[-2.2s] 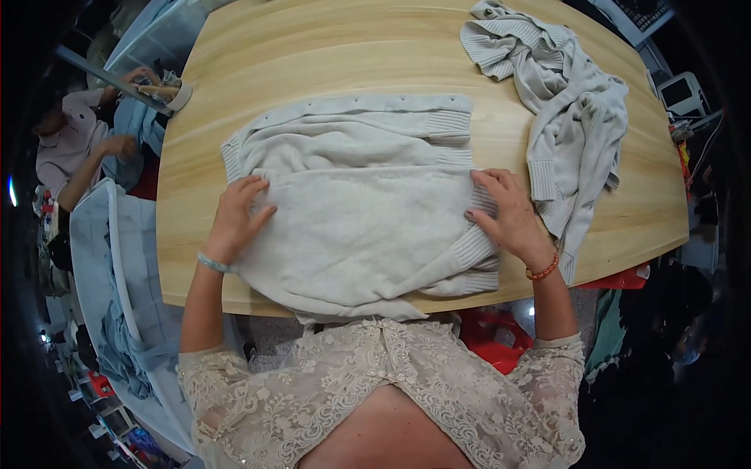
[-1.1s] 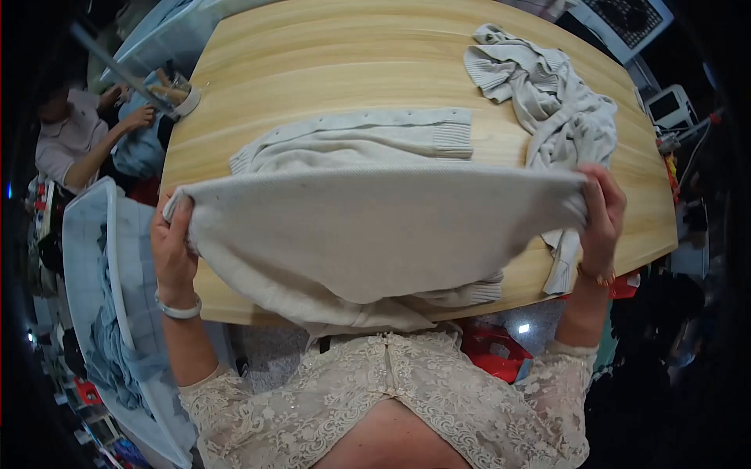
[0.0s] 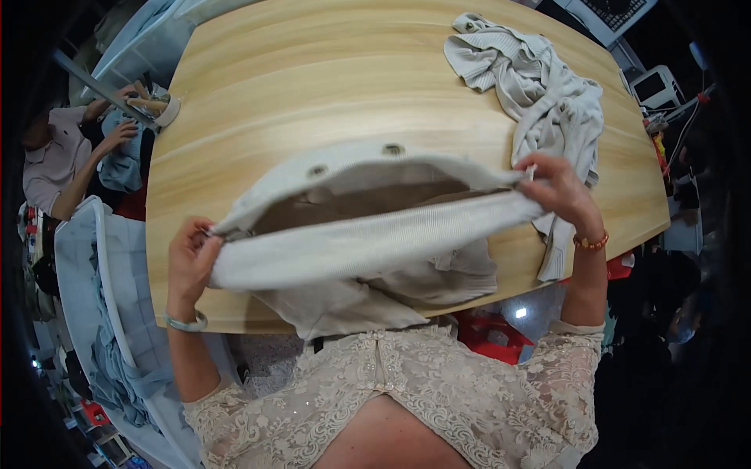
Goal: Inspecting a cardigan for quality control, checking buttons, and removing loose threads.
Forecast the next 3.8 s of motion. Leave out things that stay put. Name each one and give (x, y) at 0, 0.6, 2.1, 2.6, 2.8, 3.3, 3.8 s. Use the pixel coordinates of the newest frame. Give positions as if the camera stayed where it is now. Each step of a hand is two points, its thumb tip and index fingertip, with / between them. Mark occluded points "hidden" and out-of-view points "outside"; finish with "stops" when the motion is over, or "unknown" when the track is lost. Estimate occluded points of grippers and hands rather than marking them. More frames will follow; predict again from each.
light grey knit cardigan: (370, 234) (373, 257) (376, 249) (358, 238) (356, 232) (364, 232) (357, 236)
left hand: (220, 238)/(217, 227) (253, 298)/(252, 285) (267, 278)/(261, 269) (282, 299)/(277, 294) (278, 293)/(274, 289) (275, 258)/(270, 250) (291, 255)/(291, 254)
right hand: (522, 189)/(518, 178) (525, 239)/(523, 219) (538, 210)/(541, 203) (293, 294)/(281, 276) (292, 287)/(291, 279) (307, 292)/(304, 282) (308, 272)/(289, 248)

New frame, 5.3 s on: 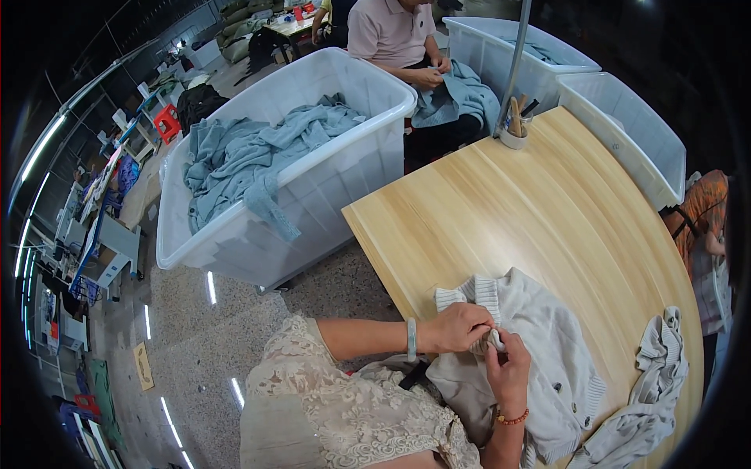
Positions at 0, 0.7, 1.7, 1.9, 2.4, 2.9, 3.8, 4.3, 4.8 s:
light grey knit cardigan: (540, 366) (539, 374) (525, 360) (527, 364) (534, 359) (529, 365) (530, 372) (523, 377) (530, 371)
left hand: (487, 329)/(488, 326) (483, 342)/(489, 337) (468, 322)/(471, 323) (470, 323)/(473, 323) (459, 309)/(465, 298) (468, 352)/(491, 342) (490, 329)/(489, 327) (470, 326)/(479, 327) (477, 333)/(485, 336)
right hand: (493, 347)/(498, 327) (492, 358)/(496, 337) (477, 353)/(484, 333) (480, 350)/(485, 335) (494, 370)/(499, 361) (485, 366)/(493, 356) (477, 347)/(495, 340) (481, 351)/(487, 342) (491, 359)/(493, 349)

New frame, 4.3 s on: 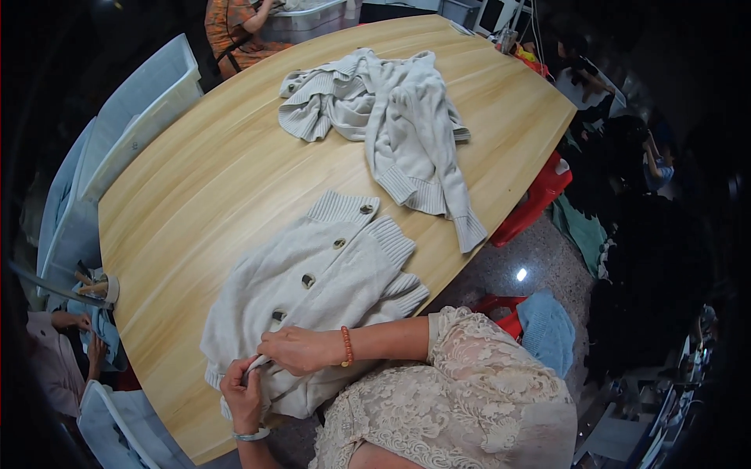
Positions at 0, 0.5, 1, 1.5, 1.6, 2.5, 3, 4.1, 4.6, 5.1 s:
light grey knit cardigan: (311, 299) (298, 301) (280, 304) (287, 286) (291, 287) (282, 289) (259, 306) (275, 305) (301, 267) (305, 266)
left hand: (256, 370)/(256, 361) (260, 367)/(262, 358) (269, 363)/(266, 362) (287, 312)/(278, 302) (289, 317)/(282, 308) (295, 324)/(294, 314) (298, 318)/(296, 312) (339, 269)/(329, 269) (320, 299)/(318, 287) (303, 297)/(308, 289)
right hand: (279, 358)/(269, 353) (285, 350)/(273, 350) (297, 337)/(293, 329) (309, 317)/(310, 313) (308, 322)/(307, 316) (315, 316)/(302, 306) (318, 302)/(303, 306) (352, 282)/(345, 277) (329, 300)/(324, 279) (334, 294)/(323, 284)

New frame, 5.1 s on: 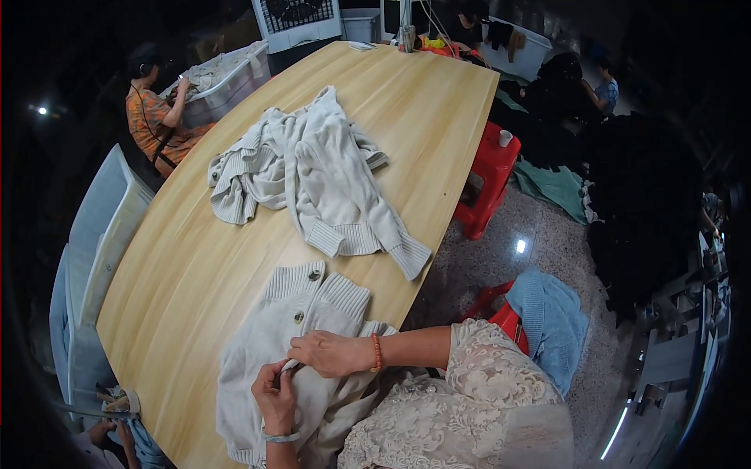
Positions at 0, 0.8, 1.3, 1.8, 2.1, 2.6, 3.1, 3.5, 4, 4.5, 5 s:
light grey knit cardigan: (276, 346) (300, 378) (309, 378) (313, 369) (312, 372) (319, 372) (323, 376) (315, 371) (322, 377) (317, 365) (322, 376)
left hand: (285, 373)/(287, 364) (292, 360)/(282, 360) (324, 329)/(310, 320) (309, 324)/(310, 321) (308, 327)/(306, 320) (310, 340)/(308, 330) (306, 341)/(307, 335) (317, 334)/(307, 338) (342, 294)/(332, 283) (341, 286)/(341, 288) (337, 309)/(336, 299)
right hand: (310, 362)/(297, 357) (335, 339)/(336, 330) (335, 336)/(329, 329) (328, 337)/(317, 326) (326, 332)/(319, 320) (329, 333)/(321, 323) (328, 333)/(324, 330) (353, 317)/(355, 305) (362, 299)/(357, 293) (356, 298)/(348, 284) (355, 299)/(341, 289)

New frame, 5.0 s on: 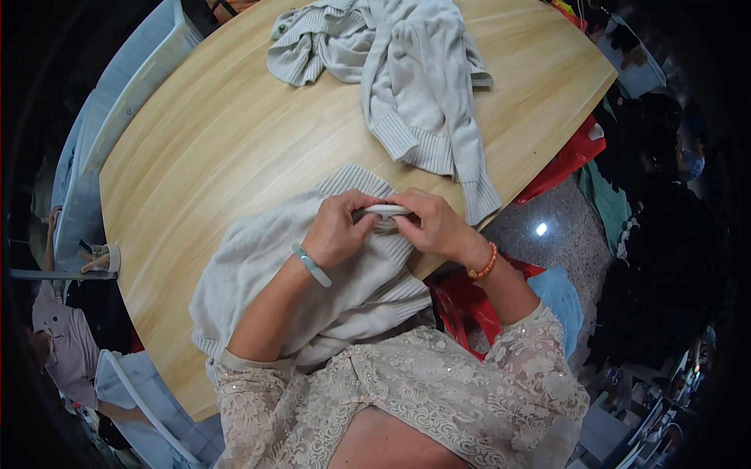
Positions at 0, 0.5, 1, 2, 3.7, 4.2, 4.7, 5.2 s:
light grey knit cardigan: (329, 287) (320, 285) (314, 279) (377, 201) hidden hidden hidden hidden
light grey knit cardigan: (420, 76) (420, 76) (420, 76) (420, 76) (397, 53) (382, 47) (318, 80) (310, 78)
light grey knit cardigan: (319, 49) (319, 49) (319, 49) (319, 49) (319, 46) (337, 113) (418, 134) (336, 95)
left hand: (376, 217)/(379, 205) (370, 212)/(378, 205) (326, 294)/(299, 245) (420, 342)/(367, 245) (321, 70)/(303, 39) (367, 139)/(349, 124) (456, 138)/(453, 108) (252, 201)/(245, 179)
right hand: (402, 216)/(391, 197) (399, 223)/(389, 216) (405, 198)/(408, 181) (339, 231)/(314, 174) (371, 111)/(374, 95) (406, 109)/(410, 97) (421, 55)/(408, 53) (361, 151)/(327, 109)

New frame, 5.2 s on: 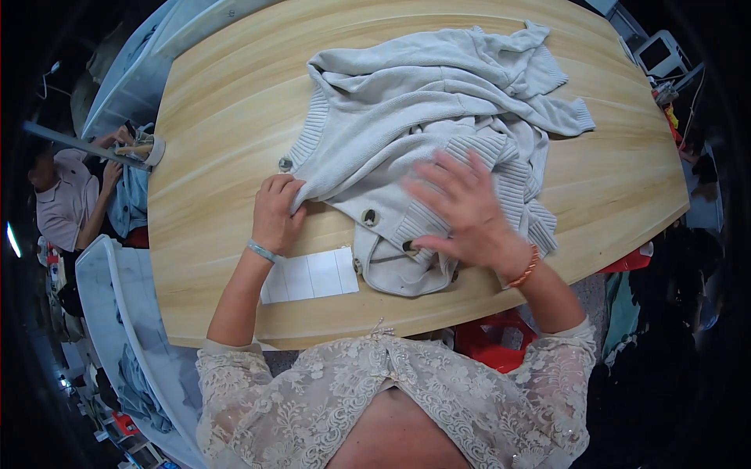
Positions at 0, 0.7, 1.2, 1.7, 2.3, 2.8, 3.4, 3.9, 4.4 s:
light grey knit cardigan: (417, 111) (455, 149) (560, 92) (625, 120) (260, 222) (265, 229) (250, 241) (228, 316) (244, 301)
left hand: (302, 207)/(304, 183) (422, 285)/(421, 194) (420, 18)/(407, 10) unknown
right hand: (429, 233)/(418, 179) (468, 232)/(464, 210) unknown

